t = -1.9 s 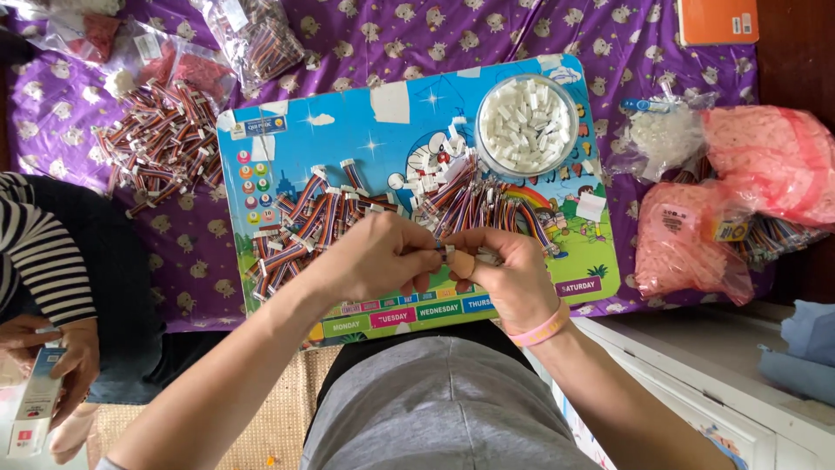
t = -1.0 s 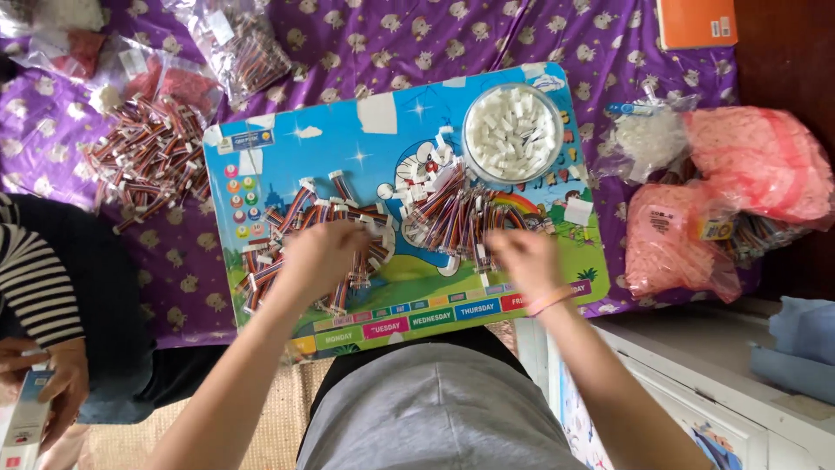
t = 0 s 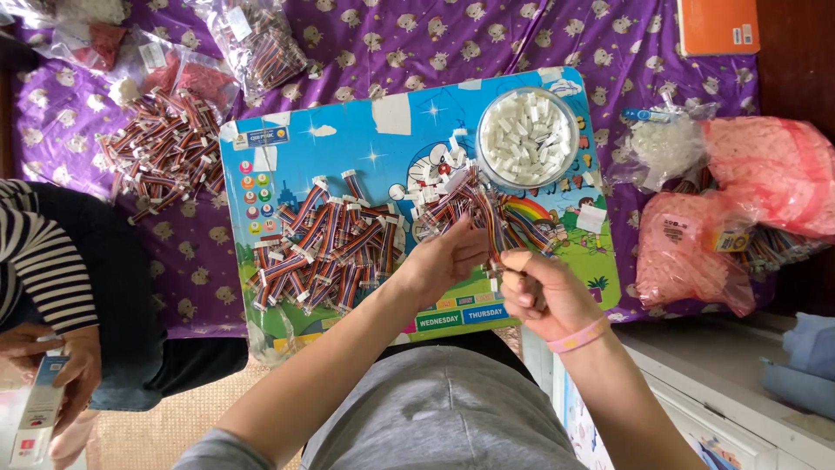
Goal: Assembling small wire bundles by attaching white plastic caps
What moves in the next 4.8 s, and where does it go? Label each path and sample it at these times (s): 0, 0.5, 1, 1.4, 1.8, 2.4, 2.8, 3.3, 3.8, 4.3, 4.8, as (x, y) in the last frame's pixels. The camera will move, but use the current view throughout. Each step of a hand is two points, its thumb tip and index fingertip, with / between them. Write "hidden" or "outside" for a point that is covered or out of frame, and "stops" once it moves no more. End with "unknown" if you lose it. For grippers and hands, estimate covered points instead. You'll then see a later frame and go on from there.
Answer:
multicolored ribbon wire bundle: (493, 230) (461, 224) (457, 277) (446, 278) (445, 267) (441, 274) (438, 288) (433, 268) (426, 278) (427, 277) (426, 288)
left hand: (470, 219)/(493, 232) (464, 206)/(478, 215) (488, 266)/(487, 280) (473, 262)/(477, 282) (471, 256)/(473, 274) (469, 254)/(473, 276) (472, 268)/(477, 282) (458, 248)/(467, 257) (452, 251)/(458, 271) (450, 260)/(457, 280) (456, 277)/(462, 294)
right hand: (506, 258)/(502, 266) (470, 266)/(467, 268) (471, 225)/(465, 236) (468, 219)/(467, 232) (477, 225)/(467, 227) (478, 226)/(463, 229) (441, 226)/(439, 245) (475, 212)/(449, 224) (492, 234)/(443, 220) (470, 261)/(449, 239) (474, 242)/(459, 237)

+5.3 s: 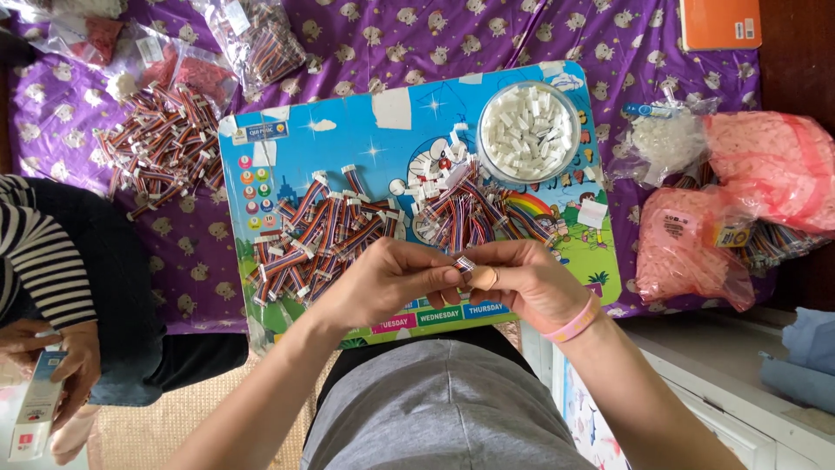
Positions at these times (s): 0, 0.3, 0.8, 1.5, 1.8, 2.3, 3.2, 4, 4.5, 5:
multicolored ribbon wire bundle: (428, 283) (408, 293) (405, 290) (427, 268) (427, 263) (429, 262) hidden hidden hidden hidden
multicolored ribbon wire bundle: hidden hidden hidden hidden hidden hidden (469, 212) (458, 280) (434, 256) (428, 259)
left hand: (460, 270)/(466, 285) (456, 289)/(458, 298) (454, 284)/(455, 292) (450, 268)/(450, 280) (448, 261)/(453, 282) (441, 259)/(443, 274) (485, 230)/(495, 229) (479, 263)/(486, 280) (456, 238)/(462, 246) (442, 243)/(452, 252)
right hand: (471, 274)/(459, 257) (483, 274)/(466, 257) (480, 276)/(465, 259) (457, 264)/(454, 255) (462, 260)/(460, 251) (445, 262)/(443, 254) (480, 231)/(473, 236) (480, 211)/(462, 230) (478, 220)/(453, 216) (487, 245)/(466, 225)

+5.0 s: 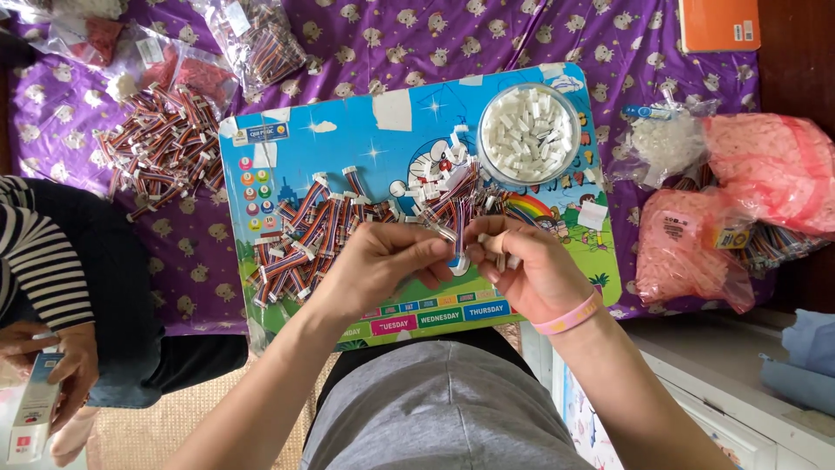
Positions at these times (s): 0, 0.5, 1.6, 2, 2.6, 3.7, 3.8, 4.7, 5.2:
multicolored ribbon wire bundle: (431, 261) (424, 293) (401, 289) (398, 287) (397, 289) (415, 276) (415, 272) (425, 271) (431, 274)
small white plastic cap: (484, 239) (465, 268) (467, 273) (464, 273) (461, 278) (459, 264) (458, 263) (456, 267) (453, 277)
left hand: (445, 244)/(454, 254) (465, 282)/(471, 296) (453, 291)/(457, 298) (453, 288)/(455, 297) (450, 287)/(455, 295) (441, 259)/(446, 273) (437, 245)/(447, 271) (439, 270)/(439, 291) (445, 274)/(448, 283)
right hand: (488, 246)/(468, 227) (466, 272)/(452, 262) (478, 279)/(462, 261) (478, 281)/(461, 265) (469, 283)/(456, 267) (460, 267)/(455, 255) (460, 267)/(455, 257) (454, 269)/(451, 258) (444, 273)/(443, 267)

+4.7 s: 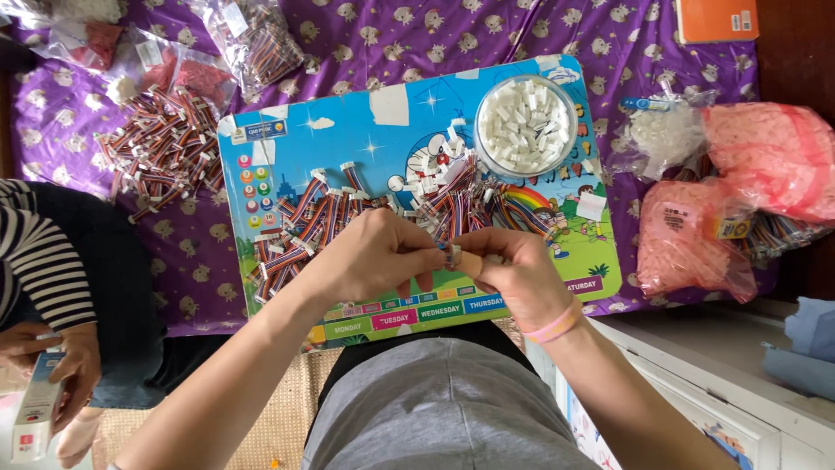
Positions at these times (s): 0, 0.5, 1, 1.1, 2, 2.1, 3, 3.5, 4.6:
multicolored ribbon wire bundle: (424, 261) (430, 264) (415, 264) (416, 264) (410, 239) hidden hidden hidden hidden
multicolored ribbon wire bundle: hidden hidden hidden hidden (522, 217) (526, 217) (458, 206) (450, 255) (432, 235)
left hand: (436, 258)/(437, 279) (443, 263)/(447, 271) (432, 239)/(426, 258) (431, 240)/(425, 255) (401, 225)/(406, 210) (432, 237)/(440, 228) (468, 182)/(483, 196) (491, 232)/(487, 252) (457, 210)/(466, 219)
right hand: (453, 259)/(450, 248) (443, 262)/(441, 256) (448, 260)/(446, 252) (448, 261)/(447, 253) (536, 239)/(547, 237) (544, 235)/(542, 235) (463, 246)/(463, 255) (471, 202)/(465, 201) (485, 186)/(464, 172)

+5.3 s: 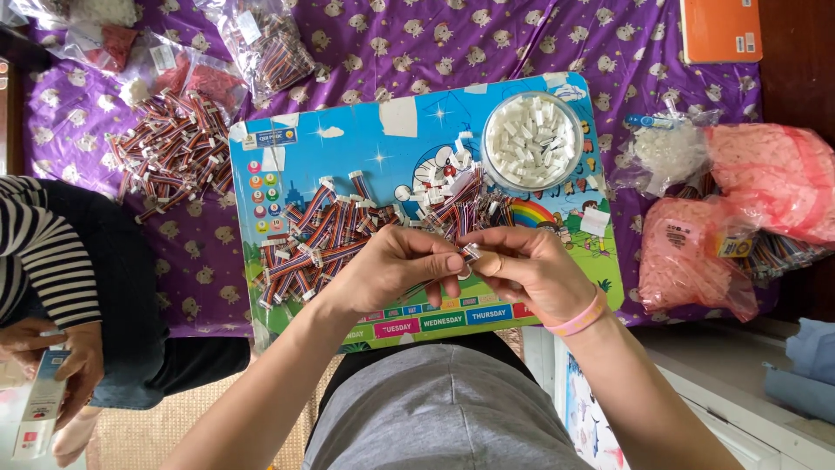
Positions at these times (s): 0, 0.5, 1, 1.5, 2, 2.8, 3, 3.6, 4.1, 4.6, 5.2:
multicolored ribbon wire bundle: (431, 277) (424, 281) (412, 279) (414, 280) (419, 283) (438, 268) (433, 262) (433, 253) (440, 243) (422, 244) (422, 244)
multicolored ribbon wire bundle: hidden hidden hidden hidden hidden hidden hidden hidden hidden (519, 229) (491, 229)
small white plastic cap: (471, 252) (475, 264) (474, 265) (467, 263) (466, 270) (465, 260) (460, 258) (453, 257) (445, 256) hidden hidden
left hand: (464, 264)/(469, 272) (467, 274)/(474, 279) (458, 276)/(459, 282) (456, 273)/(458, 279) (454, 282)/(454, 289) (457, 267)/(457, 288) (457, 260)/(455, 287) (446, 261)/(445, 286) (438, 262)/(428, 279) (414, 233)/(413, 223) (482, 239)/(491, 233)
right hand: (475, 261)/(463, 242) (479, 269)/(464, 255) (485, 269)/(472, 252) (480, 266)/(466, 250) (472, 272)/(461, 259) (468, 260)/(466, 251) (458, 255)/(457, 250) (453, 259)/(452, 254) (447, 258)/(445, 249) (525, 253)/(534, 255) (483, 257)/(475, 269)

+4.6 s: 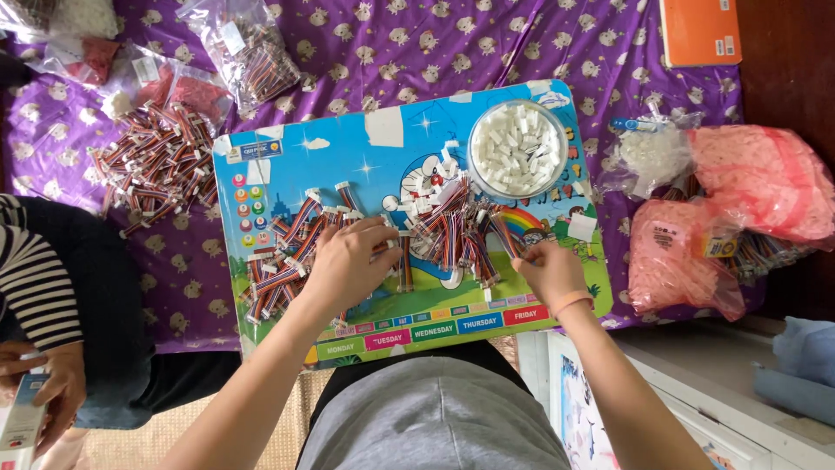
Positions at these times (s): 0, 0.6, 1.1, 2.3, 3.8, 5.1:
multicolored ribbon wire bundle: (506, 238) (476, 243) (438, 247) (438, 305) (414, 309) (391, 309)
left hand: (400, 247)/(399, 236) (466, 254)/(475, 247) (448, 226)/(461, 239) (467, 284)/(472, 301) (444, 297)/(449, 310) (440, 307)/(441, 314)
right hand: (513, 262)/(523, 263) (468, 271)/(461, 283) (463, 287)/(449, 293) (456, 258)/(449, 254) (455, 291)/(440, 280) (465, 291)/(450, 274)

